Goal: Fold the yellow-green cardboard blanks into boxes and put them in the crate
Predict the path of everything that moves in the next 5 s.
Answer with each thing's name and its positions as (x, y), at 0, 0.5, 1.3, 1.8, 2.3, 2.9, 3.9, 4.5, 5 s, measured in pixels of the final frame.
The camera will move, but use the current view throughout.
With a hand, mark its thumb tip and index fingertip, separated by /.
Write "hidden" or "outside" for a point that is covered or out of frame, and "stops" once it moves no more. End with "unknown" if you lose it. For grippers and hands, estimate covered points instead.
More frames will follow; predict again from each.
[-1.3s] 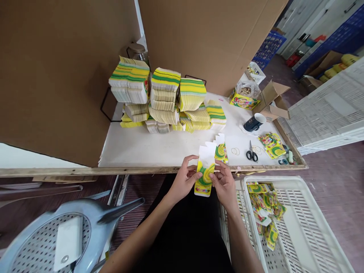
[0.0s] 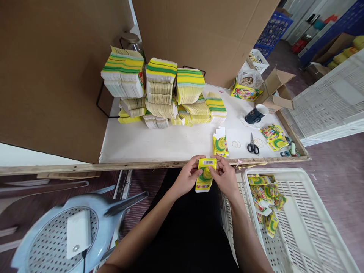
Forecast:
yellow-green cardboard box blank: (220, 144) (220, 144) (220, 144) (221, 141) (202, 159) (198, 162) (209, 174) (208, 170) (208, 174)
left hand: (206, 170)/(206, 158) (209, 172)/(207, 159) (209, 168)/(207, 158) (203, 163)/(202, 156) (195, 160)/(206, 152) (199, 162)/(202, 153) (208, 175)/(203, 163) (208, 172)/(206, 157) (209, 173)/(207, 157)
right hand: (210, 166)/(210, 157) (215, 165)/(213, 159) (238, 154)/(240, 154) (228, 148)/(230, 149) (208, 165)/(208, 162) (203, 168)/(203, 164) (216, 166)/(214, 160) (220, 163)/(215, 159) (211, 165)/(212, 159)

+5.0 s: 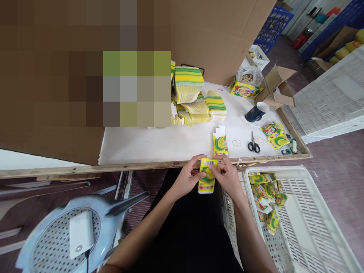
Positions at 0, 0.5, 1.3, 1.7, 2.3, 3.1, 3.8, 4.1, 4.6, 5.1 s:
yellow-green cardboard box blank: (208, 175) (206, 173) (226, 174) hidden hidden hidden hidden hidden hidden hidden
yellow-green cardboard box blank: (220, 143) (220, 143) (220, 143) (220, 143) (220, 144) (201, 163) (209, 169) (211, 181) stops
left hand: (209, 173)/(207, 157) (208, 172)/(208, 157) (213, 176)/(208, 153) (214, 178)/(212, 161) (204, 166)/(203, 156) (199, 162)/(204, 161) (207, 173)/(202, 154) (210, 181)/(207, 170) (208, 175)/(209, 161) (209, 176)/(208, 160)
right hand: (211, 165)/(212, 159) (212, 167)/(214, 159) (235, 167)/(236, 164) (229, 152)/(235, 150) (225, 151)/(227, 150) (206, 170)/(206, 170) (217, 166)/(218, 154) (219, 167)/(215, 172) (222, 168)/(215, 163) (213, 167)/(215, 160)

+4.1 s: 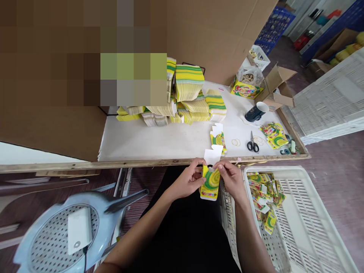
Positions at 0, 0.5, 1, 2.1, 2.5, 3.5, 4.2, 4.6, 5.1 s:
yellow-green cardboard box blank: (218, 139) (218, 139) (218, 139) (218, 139) (200, 156) (201, 156) (208, 173) (206, 172) (215, 177)
left hand: (209, 178)/(206, 167) (207, 172)/(208, 159) (209, 173)/(208, 158) (205, 166)/(205, 159) (196, 160)/(204, 150) (202, 166)/(191, 145) (208, 175)/(203, 152) (207, 171)/(207, 158) (217, 175)/(213, 158)
right hand: (218, 165)/(214, 169) (221, 166)/(214, 161) (212, 164)/(214, 158) (222, 146)/(227, 146) (211, 160)/(212, 160) (208, 163)/(211, 156) (219, 161)/(219, 154) (210, 166)/(211, 157) (223, 164)/(222, 159)

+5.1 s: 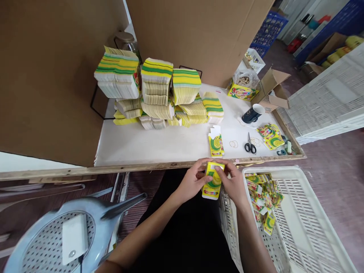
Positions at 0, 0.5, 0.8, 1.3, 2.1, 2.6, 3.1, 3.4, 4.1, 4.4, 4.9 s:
yellow-green cardboard box blank: (216, 143) (216, 143) (216, 142) (216, 143) (203, 168) (203, 167) (206, 168) (208, 176) (212, 181) (210, 179) (257, 171)
left hand: (215, 178)/(211, 160) (213, 177)/(212, 167) (206, 173)/(205, 163) (209, 177)/(208, 167) (197, 168)/(207, 161) (199, 164)/(205, 161) (204, 170)/(195, 156) (207, 178)/(203, 162) (210, 180)/(208, 163) (211, 178)/(209, 162) (215, 178)/(210, 158)
right hand: (222, 167)/(220, 162) (225, 154)/(230, 153) (216, 151)/(224, 151) (216, 150)/(224, 151) (208, 175)/(209, 173) (205, 172)/(204, 174) (211, 170)/(215, 159) (215, 172)/(215, 158) (218, 171)/(215, 163) (213, 171)/(215, 162) (249, 173)/(260, 167)

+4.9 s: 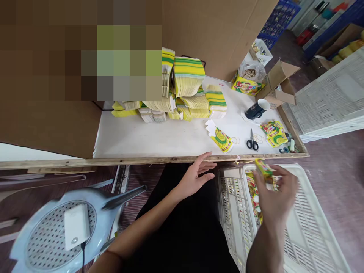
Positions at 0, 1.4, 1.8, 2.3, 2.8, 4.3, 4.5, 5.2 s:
yellow-green cardboard box blank: (220, 137) (204, 163) (200, 165) (197, 169) (194, 169) (207, 174) (205, 171) (229, 170)
left hand: (216, 175)/(211, 154) (202, 163)/(213, 156) (201, 160)/(208, 156) (196, 162)/(208, 161) (198, 161)/(207, 160) (206, 170)/(206, 157) (206, 170)/(208, 158) (213, 172)/(208, 151)
right hand: (251, 170)/(263, 164) (209, 163)/(209, 162) (204, 165)/(204, 162) (199, 168)/(205, 153) (203, 167)/(207, 154) (221, 159)/(219, 154) (211, 165)/(210, 157) (235, 165)/(238, 161)

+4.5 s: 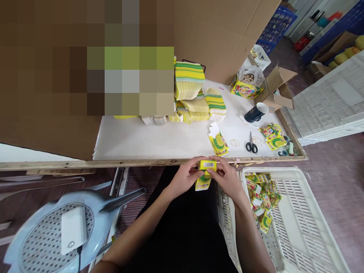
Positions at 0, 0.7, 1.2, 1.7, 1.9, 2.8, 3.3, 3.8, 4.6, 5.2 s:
yellow-green cardboard box blank: (205, 174) (229, 173) hidden hidden hidden hidden hidden hidden hidden hidden
yellow-green cardboard box blank: (218, 142) (218, 142) (219, 141) (217, 141) (219, 140) (200, 161) (204, 166) (207, 174) (208, 178) hidden
left hand: (206, 172)/(208, 160) (213, 174)/(208, 154) (203, 169)/(200, 156) (205, 167)/(202, 157) (202, 165)/(200, 155) (199, 161)/(202, 160) (202, 167)/(198, 150) (206, 174)/(203, 153) (210, 176)/(208, 160) (206, 213)/(212, 200)
right hand: (211, 168)/(210, 160) (235, 168)/(238, 164) (220, 148)/(229, 142) (219, 148)/(226, 145) (226, 144)/(227, 142) (203, 169)/(202, 169) (208, 167)/(213, 155) (216, 165)/(216, 156) (211, 168)/(210, 160) (218, 151)/(224, 147)

